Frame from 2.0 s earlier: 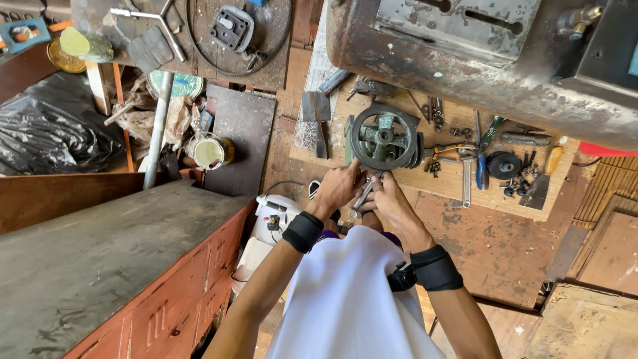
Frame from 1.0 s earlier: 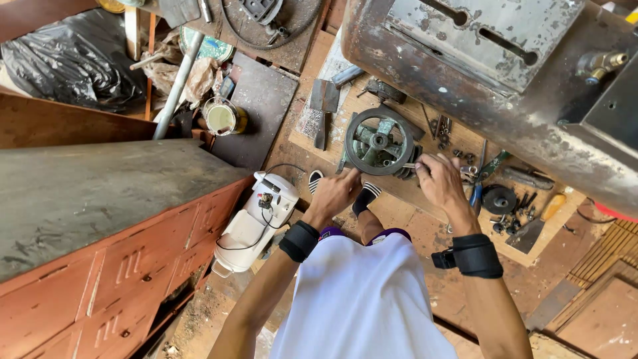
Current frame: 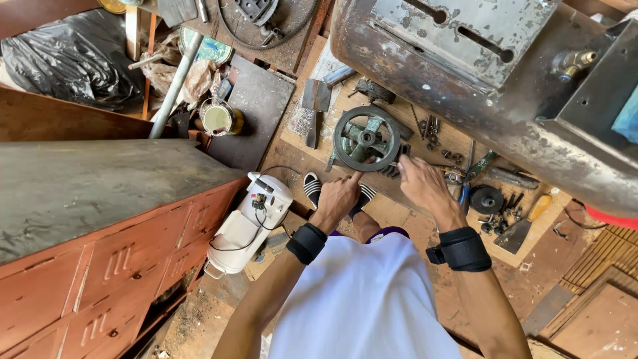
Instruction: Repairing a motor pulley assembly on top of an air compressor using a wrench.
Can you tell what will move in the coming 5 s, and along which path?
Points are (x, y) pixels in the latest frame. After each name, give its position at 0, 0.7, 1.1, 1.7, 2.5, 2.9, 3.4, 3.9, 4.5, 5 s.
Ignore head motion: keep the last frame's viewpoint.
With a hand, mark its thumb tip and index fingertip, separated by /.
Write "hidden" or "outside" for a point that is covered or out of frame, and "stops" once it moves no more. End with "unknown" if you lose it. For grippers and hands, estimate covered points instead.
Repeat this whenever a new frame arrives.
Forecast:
green compressor pump with spoked pulley: (367, 140) (368, 145) (370, 146) (373, 151) (374, 152) (372, 157) (373, 147) (377, 144) (400, 174) (406, 162)
L-shaped silver socket wrench: (414, 168) (414, 214) (417, 216) (405, 206) (390, 193) (419, 179) (395, 115) (392, 114) (433, 168) (433, 183)
left hand: (357, 187)/(360, 168) (350, 186)/(361, 165) (346, 188)/(347, 179) (342, 171)/(332, 164) (341, 172)/(332, 166) (340, 177)/(334, 171) (351, 174)/(349, 169) (368, 161)/(359, 156) (392, 158)/(377, 157) (420, 141)/(411, 127)
right hand: (403, 168)/(406, 167) (385, 197)/(393, 180) (383, 200)/(397, 178) (380, 201)/(397, 186) (392, 193)/(391, 199) (413, 181)/(421, 186) (389, 130)/(400, 114) (387, 123)/(402, 112) (421, 174)/(427, 187) (415, 182)/(403, 191)

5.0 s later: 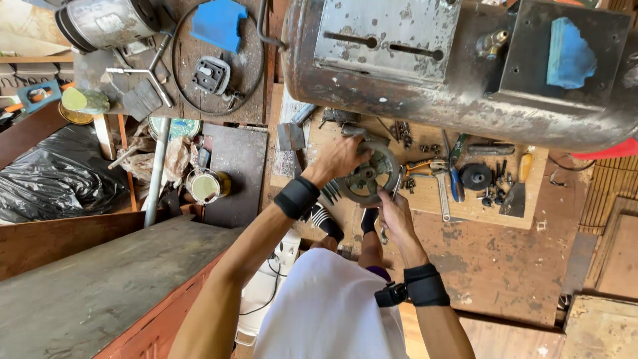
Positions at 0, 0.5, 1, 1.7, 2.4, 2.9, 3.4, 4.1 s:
green compressor pump with spoked pulley: (367, 174) (365, 173) (358, 177) (354, 176) (347, 177) (349, 177) (353, 174) (352, 172)
L-shaped silver socket wrench: (397, 184) (402, 181) (405, 159) (373, 155) (385, 174) (372, 159) (375, 165) (395, 158)
left hand: (371, 152)/(361, 143) (368, 155)/(358, 139) (339, 173)/(324, 157) (329, 177)/(320, 171) (325, 166)/(313, 160) (331, 177)/(311, 162) (332, 180)/(316, 172) (362, 202)/(355, 194)
right hand: (381, 189)/(374, 199) (393, 179)/(389, 186) (405, 165)/(408, 165) (367, 162)/(372, 155) (380, 186)/(390, 168) (367, 168)/(373, 150) (379, 168)/(382, 156) (401, 157)/(402, 157)

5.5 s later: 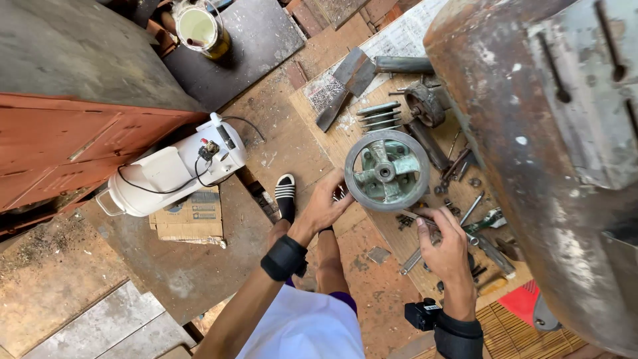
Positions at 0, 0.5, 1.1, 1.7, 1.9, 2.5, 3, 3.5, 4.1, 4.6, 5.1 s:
green compressor pump with spoked pulley: (386, 171) (382, 174) (386, 176) (383, 174) (383, 175) (383, 175) (383, 177) (379, 179) stops
L-shaped silver socket wrench: (421, 219) (421, 219) (420, 222) (406, 221) (401, 222) (392, 221) (338, 238) (311, 209) (311, 178) (308, 200) (317, 214)
left hand: (357, 193)/(355, 181) (356, 191)/(358, 188) (363, 197)/(363, 193) (359, 195)/(361, 190) (360, 195)/(361, 189) (360, 195)/(361, 190) (345, 202)/(354, 197) (290, 220)/(297, 207) (282, 161)/(292, 165) (288, 203)/(300, 196) (299, 225)/(311, 216)
right hand: (419, 220)/(421, 212) (406, 215)/(419, 209) (415, 219)/(423, 215) (399, 222)/(409, 214) (395, 224)/(405, 218) (388, 225)/(397, 218) (343, 228)/(337, 225) (322, 209)/(317, 203) (359, 209)/(365, 210) (356, 205)/(359, 202) (357, 206)/(358, 200)

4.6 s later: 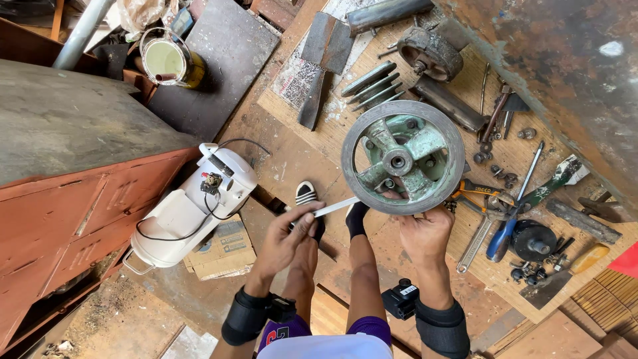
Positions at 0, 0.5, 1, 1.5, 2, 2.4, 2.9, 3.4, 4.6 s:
L-shaped silver socket wrench: (334, 207) (350, 219) (354, 219) (363, 225) (370, 217) (379, 221) (345, 206) (335, 165) (368, 119)
left hand: (312, 218)/(323, 205) (332, 239)/(344, 224) (337, 239)/(348, 223) (348, 249)/(356, 236) (364, 224)/(370, 223) (374, 231)/(384, 230) (336, 215)/(333, 211) (324, 173)/(319, 156) (358, 102)/(366, 90)

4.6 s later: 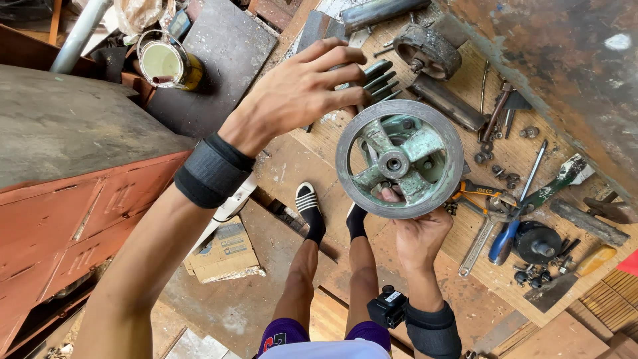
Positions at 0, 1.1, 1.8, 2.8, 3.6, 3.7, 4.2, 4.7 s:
L-shaped silver socket wrench: (361, 125) (329, 179) (376, 263) (447, 213) (498, 212) (499, 214) (424, 223) (401, 232)
left hand: (351, 107)/(359, 96) (314, 188)/(317, 173) (376, 253)/(379, 248) (384, 189)/(381, 174) (386, 187)/(384, 177) (385, 187)/(384, 176) (387, 186)/(383, 180) (377, 195)/(384, 188)
right hand: (387, 196)/(392, 190) (382, 199)/(391, 191) (377, 229)/(382, 219) (431, 220)/(444, 207) (439, 209)/(457, 201) (438, 211)/(458, 203) (421, 236)/(429, 214) (405, 249)/(399, 229)

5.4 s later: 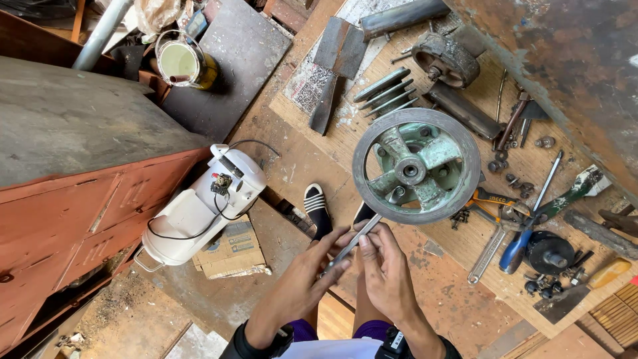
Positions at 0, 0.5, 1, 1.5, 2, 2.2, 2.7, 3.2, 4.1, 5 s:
L-shaped silver socket wrench: (356, 239) (347, 224) (331, 186) (339, 137) (376, 104) (377, 105) (373, 105) (352, 120) (365, 255) (455, 231)
left hand: (349, 263)/(345, 228) (320, 233)/(329, 235) (311, 172)/(308, 180) (344, 105)/(308, 122) (405, 70)/(355, 85) (405, 65)/(365, 80) (401, 67)/(377, 65) (355, 90)/(349, 87) (357, 259)/(359, 258) (391, 202)/(387, 192)
right hand: (362, 237)/(352, 231) (412, 210)/(411, 209) (401, 210)/(404, 200) (395, 208)/(402, 199) (395, 206)/(402, 200) (393, 205)/(402, 199) (390, 204)/(400, 201) (392, 200)/(403, 193) (379, 236)/(386, 226) (442, 234)/(455, 227)

